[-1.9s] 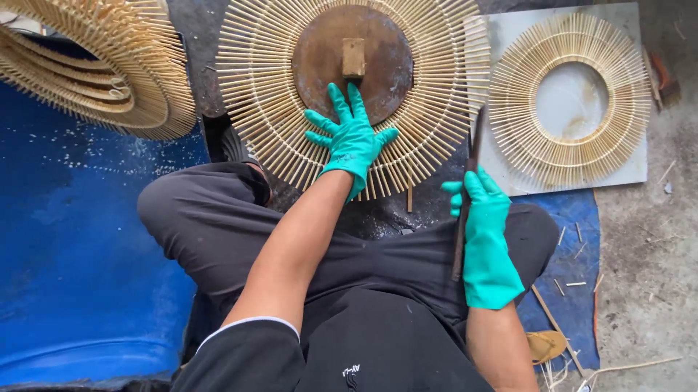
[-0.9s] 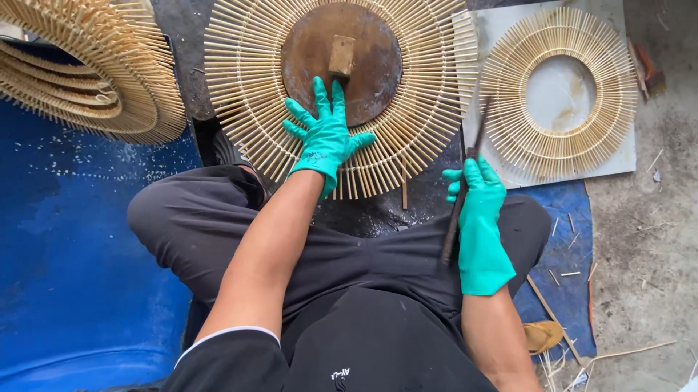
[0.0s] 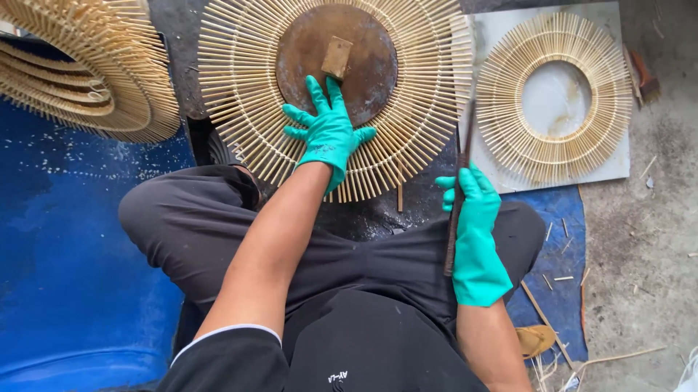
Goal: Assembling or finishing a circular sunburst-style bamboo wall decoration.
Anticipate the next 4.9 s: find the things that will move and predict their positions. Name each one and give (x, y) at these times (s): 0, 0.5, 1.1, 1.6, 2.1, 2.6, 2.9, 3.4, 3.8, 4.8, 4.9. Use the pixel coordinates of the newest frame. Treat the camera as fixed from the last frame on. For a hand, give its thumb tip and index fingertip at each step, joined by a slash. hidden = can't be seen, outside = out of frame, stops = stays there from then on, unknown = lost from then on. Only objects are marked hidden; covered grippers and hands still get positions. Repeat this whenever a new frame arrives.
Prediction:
long dark metal tool: (459, 188) (467, 181) (471, 175) (458, 175) (462, 179) (469, 176) (465, 172) (460, 183) (459, 176) (474, 178) (468, 175)
left hand: (376, 129)/(330, 73) (373, 134)/(331, 72) (365, 139)/(330, 74) (350, 141)/(325, 69) (364, 130)/(321, 62) (357, 137)/(326, 64) (349, 138)/(325, 63) (368, 119)/(317, 61) (370, 122)/(316, 62) (349, 137)/(325, 56) (344, 133)/(325, 54)
right hand: (460, 169)/(455, 160) (475, 165)/(471, 159) (473, 158)/(468, 151) (470, 157)/(467, 151) (463, 159)/(458, 152) (470, 157)/(466, 150) (477, 155)/(473, 149) (461, 163)/(457, 156) (469, 161)/(467, 153) stops

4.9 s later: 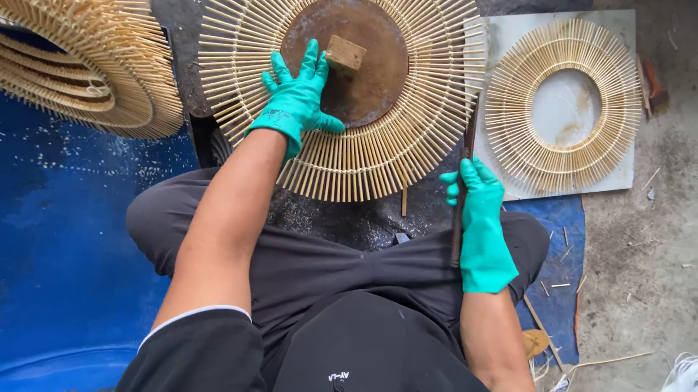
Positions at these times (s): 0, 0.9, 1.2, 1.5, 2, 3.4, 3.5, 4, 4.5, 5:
left hand: (339, 134)/(323, 53) (364, 124)/(326, 60) (359, 128)/(330, 57) (352, 132)/(332, 58) (371, 125)/(337, 61) (361, 123)/(331, 54) (363, 124)/(332, 54) (358, 125)/(333, 54) (370, 118)/(330, 53) (364, 123)/(335, 53)
right hand: (468, 164)/(463, 160) (469, 167)/(465, 159) (474, 166)/(466, 164) (478, 167)/(473, 160) (476, 166)/(470, 161) (471, 176)/(465, 172) (473, 172)/(466, 170) (482, 170)/(476, 167) (471, 172)/(464, 167) (470, 171)/(466, 164)

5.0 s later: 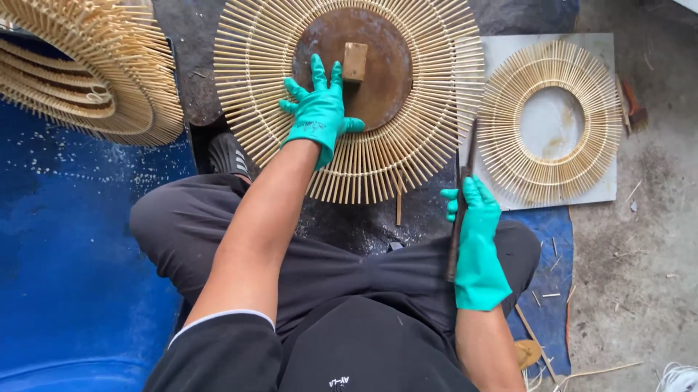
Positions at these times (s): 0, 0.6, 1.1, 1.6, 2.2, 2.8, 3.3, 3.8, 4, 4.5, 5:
large bamboo sunburst ring: (350, 71) (353, 73) (351, 75) (351, 74) (359, 70) (360, 71) (362, 74) (364, 74) (365, 76) (361, 82) (359, 78)
brown disc with wooden block handle: (352, 70) (355, 71) (354, 73) (355, 73) (361, 68) (363, 70) (363, 72) stops
left hand: (363, 130)/(337, 63) (358, 133)/(340, 61) (350, 134)/(339, 62) (337, 130)/(336, 64) (371, 133)/(338, 67) (359, 135)/(341, 66) (379, 135)/(345, 70) (371, 141)/(347, 70) (368, 142)/(351, 72) (350, 144)/(345, 73) (375, 134)/(338, 73)
right hand: (464, 179)/(460, 173) (468, 179)/(461, 174) (468, 178)/(464, 172) (469, 177)/(465, 172) (468, 179)/(467, 171) (484, 180)/(481, 174) (469, 181)/(463, 181) (475, 181)/(470, 175) stops

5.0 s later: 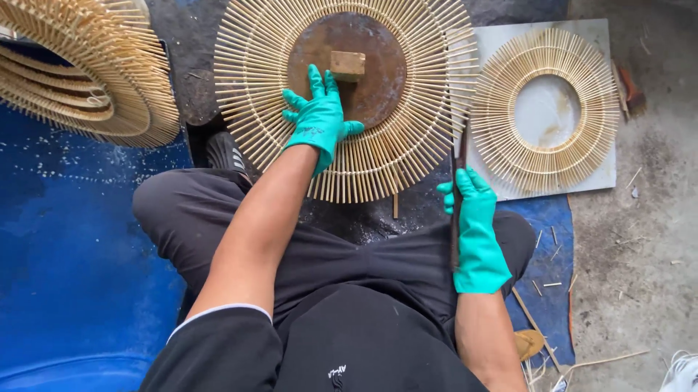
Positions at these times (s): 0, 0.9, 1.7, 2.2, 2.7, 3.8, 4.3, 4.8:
long dark metal tool: (458, 193) (461, 187) (469, 190) (470, 185) (467, 189) (466, 188) (458, 186) (466, 185)
left hand: (364, 128)/(325, 70) (345, 136)/(331, 71) (360, 136)/(330, 71) (352, 139)/(331, 72) (345, 139)/(331, 75) (360, 135)/(331, 80) (347, 132)/(329, 80) (346, 135)/(330, 80)
right hand: (464, 174)/(460, 170) (472, 172)/(474, 161) (466, 169)/(463, 161) (470, 166)/(467, 159) (476, 171)/(473, 164) (468, 169)/(463, 164) (468, 168)/(465, 161) (465, 168)/(459, 163)

